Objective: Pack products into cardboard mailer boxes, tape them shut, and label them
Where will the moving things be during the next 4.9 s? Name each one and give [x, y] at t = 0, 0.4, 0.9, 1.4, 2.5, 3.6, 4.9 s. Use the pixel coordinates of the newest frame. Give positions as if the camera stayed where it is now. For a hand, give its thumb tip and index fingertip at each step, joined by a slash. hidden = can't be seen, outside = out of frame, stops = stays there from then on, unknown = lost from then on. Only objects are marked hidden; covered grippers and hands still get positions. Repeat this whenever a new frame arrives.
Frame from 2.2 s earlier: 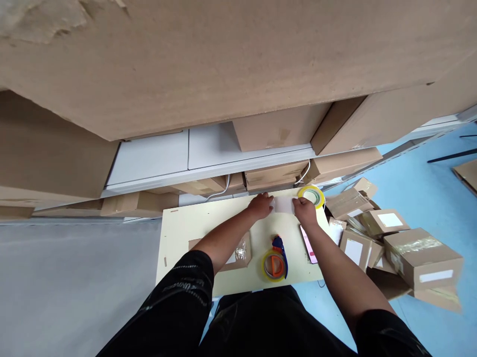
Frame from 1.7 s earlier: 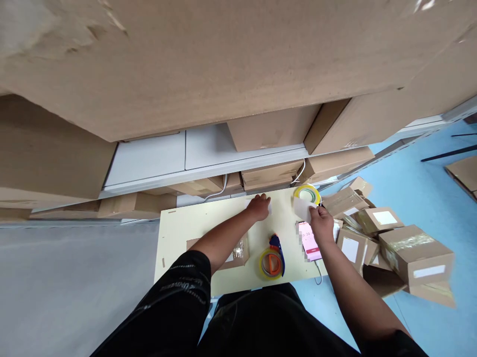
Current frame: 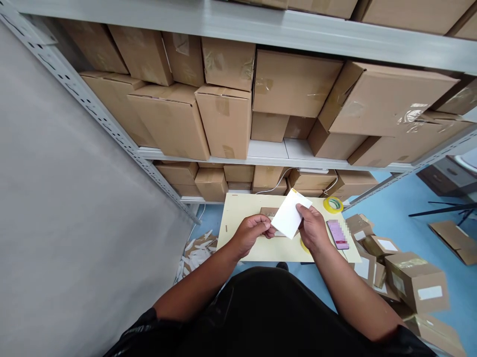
white shipping label: [291, 213] [289, 216] [295, 214] [286, 219] [259, 224] [264, 222] [279, 223]
left hand: [272, 223]/[271, 227] [276, 224]/[273, 228] [279, 224]/[277, 226] [279, 220]/[277, 221] [245, 234]/[246, 235] [179, 250]/[175, 252] [269, 225]/[270, 230]
right hand: [297, 204]/[295, 203] [293, 207]/[292, 207] [299, 203]/[298, 203] [291, 216]/[293, 213] [268, 216]/[268, 221] [275, 214]/[276, 220] [286, 225]/[286, 229]

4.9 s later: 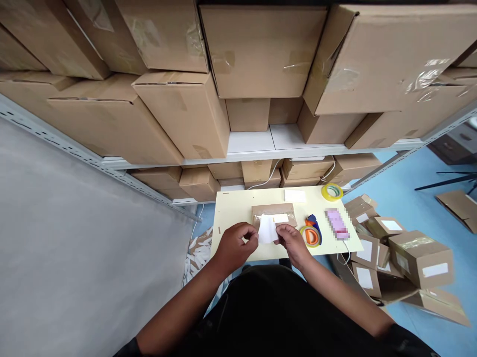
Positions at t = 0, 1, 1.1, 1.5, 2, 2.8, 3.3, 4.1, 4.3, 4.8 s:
white shipping label: [268, 229] [271, 219] [271, 220] [271, 220] [271, 217] [267, 201] [308, 190] [426, 226] [429, 226] [410, 216]
small taped cardboard mailer box: [274, 217] [274, 217] [274, 217] [272, 217] [272, 217] [268, 206] [318, 199] [438, 234] [433, 231] [408, 219]
left hand: [253, 236]/[255, 241] [260, 220]/[259, 225] [260, 221]/[258, 226] [257, 220]/[250, 214] [260, 212]/[253, 215] [250, 204]/[250, 198] [315, 196]/[305, 186] [466, 212]/[445, 211] [459, 205]/[443, 206] [440, 197]/[422, 194]
right hand: [277, 228]/[277, 232] [288, 216]/[288, 219] [288, 216]/[288, 217] [291, 215]/[293, 216] [286, 209]/[289, 214] [295, 212]/[293, 210] [374, 222]/[363, 215] outside unknown

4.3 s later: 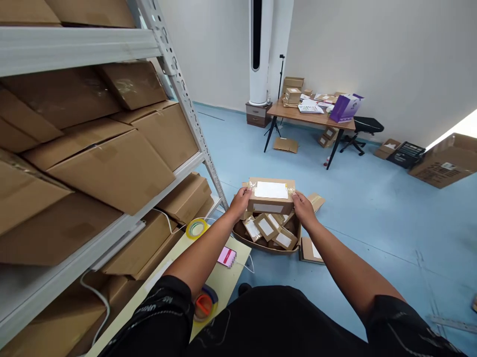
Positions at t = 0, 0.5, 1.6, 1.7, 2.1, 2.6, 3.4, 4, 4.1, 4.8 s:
white shipping label: [271, 189] [265, 186] [262, 209] stops
small taped cardboard mailer box: [271, 195] [265, 190] [264, 208] stops
left hand: [250, 188]/[251, 189] [250, 179]/[247, 180] [219, 247]/[222, 248] [209, 278]/[214, 275] outside outside unknown

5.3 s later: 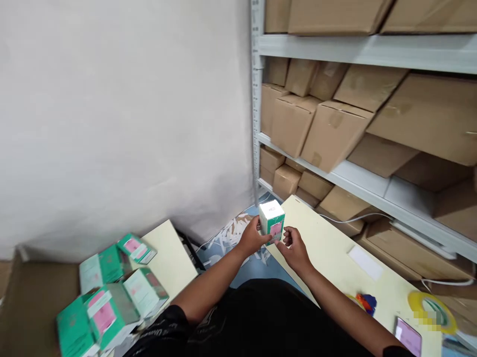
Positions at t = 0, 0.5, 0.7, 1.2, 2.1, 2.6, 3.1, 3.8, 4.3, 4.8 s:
green and white product box: [272, 221] [304, 227] [309, 235] [314, 235] [316, 242] [317, 238] [319, 241] [318, 241] [321, 240] [314, 238]
pale blue bottle: hidden hidden hidden hidden hidden hidden hidden [315, 243] [325, 236] [338, 232]
left hand: [271, 235]/[267, 219] [299, 243]/[296, 230] [298, 250]/[300, 238] [302, 235]/[310, 229] [310, 244]/[317, 238] [318, 224]/[321, 225] [313, 236]/[322, 233] [312, 246]/[314, 240] [321, 243]/[322, 230] [336, 214]/[336, 206]
right hand: [277, 241]/[283, 230] [296, 241]/[307, 235] [306, 247]/[312, 238] [315, 255]/[325, 242] [309, 252]/[316, 238] [309, 251]/[319, 238] [317, 245]/[325, 242] [316, 253]/[323, 239] [310, 249]/[318, 238] [320, 255]/[333, 239]

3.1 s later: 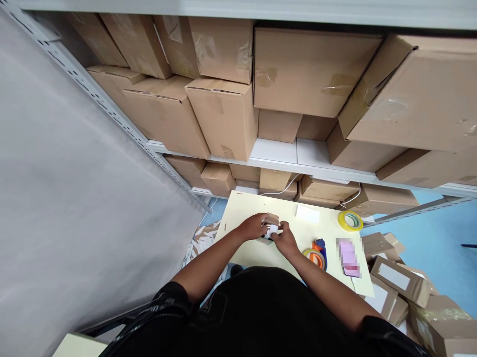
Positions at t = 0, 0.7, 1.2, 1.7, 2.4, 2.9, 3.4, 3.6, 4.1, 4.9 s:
pale blue bottle: hidden [270, 232] [273, 225] [276, 226] [308, 226] [300, 250] [273, 266] [275, 266] [268, 255] [274, 253]
left hand: [265, 229]/[271, 219] [268, 239]/[268, 230] [273, 233]/[269, 219] [267, 210]/[265, 200] [320, 237]/[299, 216] [299, 251]/[299, 234] [275, 270]/[277, 252] [273, 271]/[279, 254] [268, 261]/[270, 241] [274, 261]/[278, 235]
right hand: [272, 233]/[277, 224] [275, 240]/[275, 222] [268, 239]/[271, 224] [277, 242]/[281, 219] [310, 247]/[307, 225] [312, 269]/[296, 258] [286, 292]/[279, 273] [280, 294]/[279, 272] [281, 282]/[273, 267] [274, 281]/[268, 260]

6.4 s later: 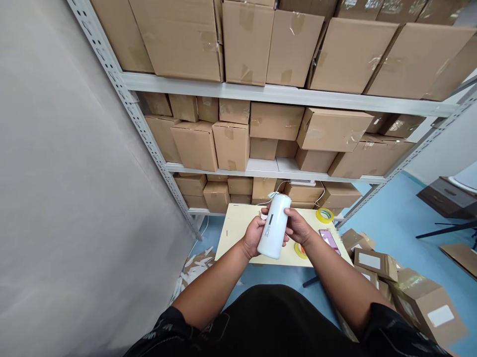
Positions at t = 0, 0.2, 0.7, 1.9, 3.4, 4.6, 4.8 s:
green and white product box: [262, 217] [262, 217] [262, 217] [268, 223] [274, 221] [271, 223] [271, 224]
pale blue bottle: [274, 226] [277, 218] [275, 215] [288, 212] [274, 220] [271, 225] [271, 226]
left hand: [268, 219]/[287, 221] [269, 222]/[274, 217] [266, 218]/[283, 226] [264, 228]/[268, 215] [277, 223]/[275, 214] [270, 229]/[274, 219] [269, 231]/[273, 221]
right hand: [283, 208]/[267, 213] [279, 204]/[278, 201] [280, 201]/[277, 205] [288, 207]/[289, 207] [273, 227]/[272, 220] [275, 228]/[272, 223] [276, 231]/[273, 222]

